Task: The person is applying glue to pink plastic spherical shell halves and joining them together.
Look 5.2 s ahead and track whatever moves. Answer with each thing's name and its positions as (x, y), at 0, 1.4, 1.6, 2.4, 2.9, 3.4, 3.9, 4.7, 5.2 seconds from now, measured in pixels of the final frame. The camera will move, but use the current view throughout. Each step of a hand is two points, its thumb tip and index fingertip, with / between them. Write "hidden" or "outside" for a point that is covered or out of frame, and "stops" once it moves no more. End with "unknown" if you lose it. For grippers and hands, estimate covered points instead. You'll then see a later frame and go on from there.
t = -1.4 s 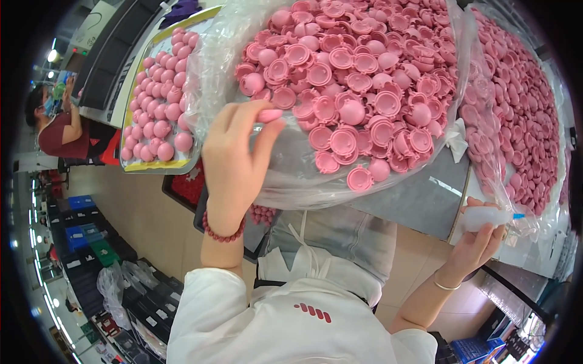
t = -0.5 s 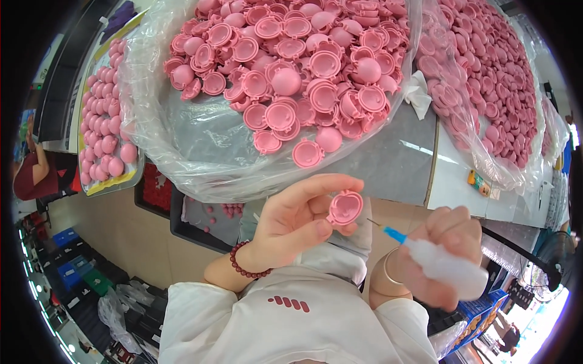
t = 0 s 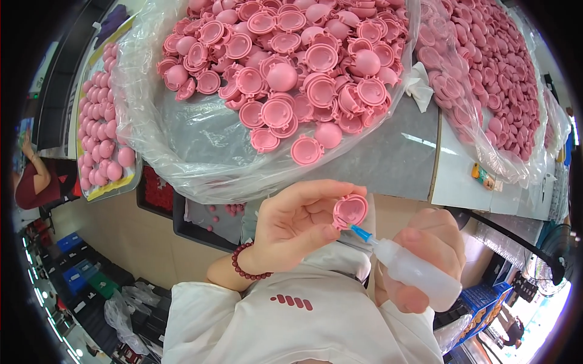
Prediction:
glue bottle with blue nozzle: (414, 272) (433, 131) (431, 131) (431, 131) (431, 131) (431, 131) (431, 131) (453, 157) (452, 162)
pink ridged shell half: (351, 210) (348, 216) (350, 215) (357, 210) (355, 203) (366, 218) (357, 217) (334, 213) (263, 226)
pink domed shell half: hidden hidden hidden (444, 170) (443, 178) (377, 217) (362, 219) (334, 211) (263, 226)
left hand: (338, 234)/(343, 180) (329, 230)/(336, 182) (319, 221)/(344, 173) (327, 213)/(358, 177) (343, 227)/(343, 174) (355, 233)/(360, 197) (356, 241)/(361, 192) (295, 216)/(361, 198) (232, 279)/(272, 200)
right hand: (379, 319)/(404, 235) (433, 145)/(460, 122) (510, 139)/(530, 131) (443, 175)/(448, 158) (443, 185)/(449, 169) (359, 232)/(378, 200) (370, 238)/(391, 220) (463, 157)/(453, 143) (458, 162)/(451, 147)

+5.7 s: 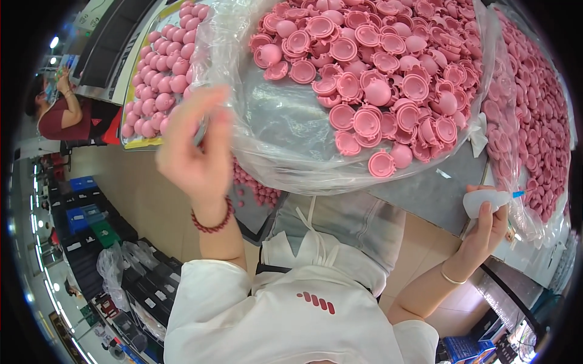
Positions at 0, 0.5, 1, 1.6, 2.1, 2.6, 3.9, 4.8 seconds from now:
glue bottle with blue nozzle: (486, 201) (484, 203) (482, 257) (487, 265) (456, 292) (469, 283) (482, 181) (482, 181)
pink ridged shell half: (237, 157) (179, 115) stops
pink domed shell half: (237, 156) (179, 114) stops
pink ridged shell half: (367, 122) (367, 122) (318, 157) (400, 231) (403, 235) (402, 236) (399, 235) (404, 226)
left hand: (220, 110)/(217, 95) (334, 128)/(333, 109) (328, 170)/(326, 149) (392, 254)/(408, 204) (393, 254)/(410, 214) (392, 262)/(406, 217) (379, 240)/(403, 201) (388, 230)/(413, 195)
right hand: (490, 203)/(485, 189) (482, 203)/(481, 191) (483, 275)/(474, 243) (480, 279)/(499, 230) (420, 328)/(447, 266) (435, 322)/(461, 259) (521, 199)/(544, 190) (493, 206)/(498, 194)

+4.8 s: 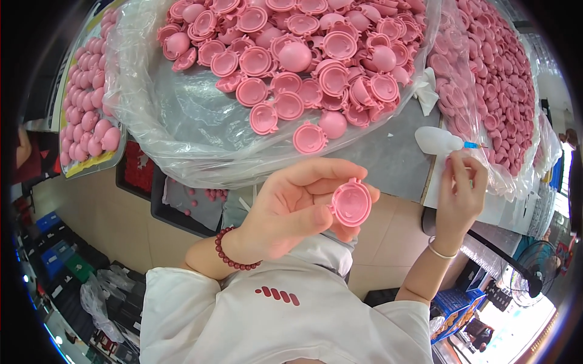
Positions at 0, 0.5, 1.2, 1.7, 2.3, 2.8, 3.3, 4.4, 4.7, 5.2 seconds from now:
glue bottle with blue nozzle: (438, 141) (438, 141) (438, 141) (438, 141) (438, 141) (438, 141) (457, 156) (452, 158) (457, 162) (421, 204)
pink ridged shell half: (351, 203) (349, 194) (367, 222) (370, 229) (375, 230) (364, 231) (327, 211) (98, 123) stops
pink domed shell half: (453, 167) (423, 192) (395, 230) (381, 228) (380, 232) (368, 232) (327, 211) (98, 122) stops
pink ridged shell half: (230, 83) (230, 83) (230, 83) (230, 83) (230, 83) (230, 83) (230, 83) (230, 83) (270, 110) (347, 173)
left hand: (325, 215)/(356, 166) (320, 197)/(360, 159) (354, 247)/(370, 200) (355, 241)/(372, 208) (368, 254)/(387, 213) (359, 255)/(372, 216) (288, 227)/(335, 190) (96, 113)/(88, 96) (239, 104)/(246, 70) (324, 212)/(332, 194)
right hand: (454, 166)/(459, 152) (434, 191)/(434, 166) (392, 231)/(407, 214) (365, 234)/(389, 214) (358, 239)/(393, 232) (385, 227)/(410, 223) (455, 153)/(459, 138) (446, 159)/(447, 141) (455, 164)/(454, 145) (425, 218)/(407, 177)

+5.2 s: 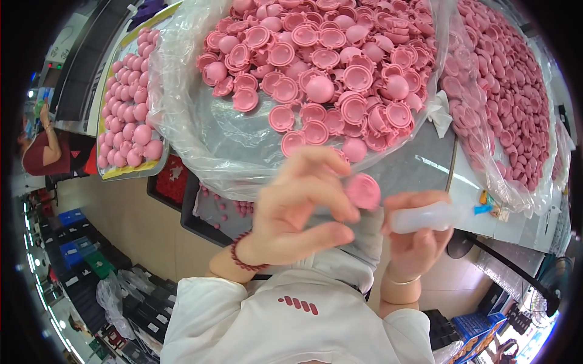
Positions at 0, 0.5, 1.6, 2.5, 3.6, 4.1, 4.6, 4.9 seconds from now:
glue bottle with blue nozzle: (428, 217) (450, 186) (475, 230) (444, 267) (458, 159) (452, 158) stops
pink ridged shell half: (363, 191) (389, 168) (383, 207) (386, 222) (374, 230) stops
pink domed shell half: hidden hidden hidden hidden hidden hidden (526, 167) (453, 195)
left hand: (343, 224)/(350, 208) (367, 212)/(373, 211) (371, 225)/(374, 179) (370, 249)/(377, 202) (361, 245)/(367, 211) (350, 252)/(391, 206) (364, 250)/(382, 205) (361, 245)/(386, 208)
right hand: (433, 231)/(420, 195) (463, 196)/(440, 172) (480, 247)/(490, 189) (438, 325)/(443, 232) (463, 170)/(475, 155) (504, 152)/(505, 138) (517, 150)/(518, 149) (460, 191)/(455, 200)

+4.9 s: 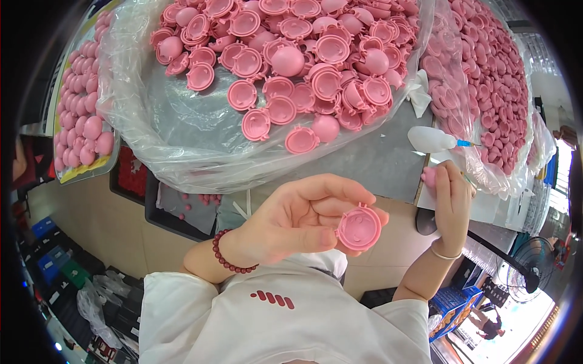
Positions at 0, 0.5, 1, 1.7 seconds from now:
pink ridged shell half: (359, 228) (371, 228) (368, 235) (356, 224)
pink domed shell half: (430, 177) (415, 233) (380, 233) (362, 224)
left hand: (341, 240)/(365, 195) (356, 254)/(366, 208) (357, 247)/(369, 218) (358, 256)/(370, 204)
right hand: (438, 174)/(432, 182) (405, 235)/(423, 219) (367, 242)/(386, 223) (359, 238)/(373, 237)

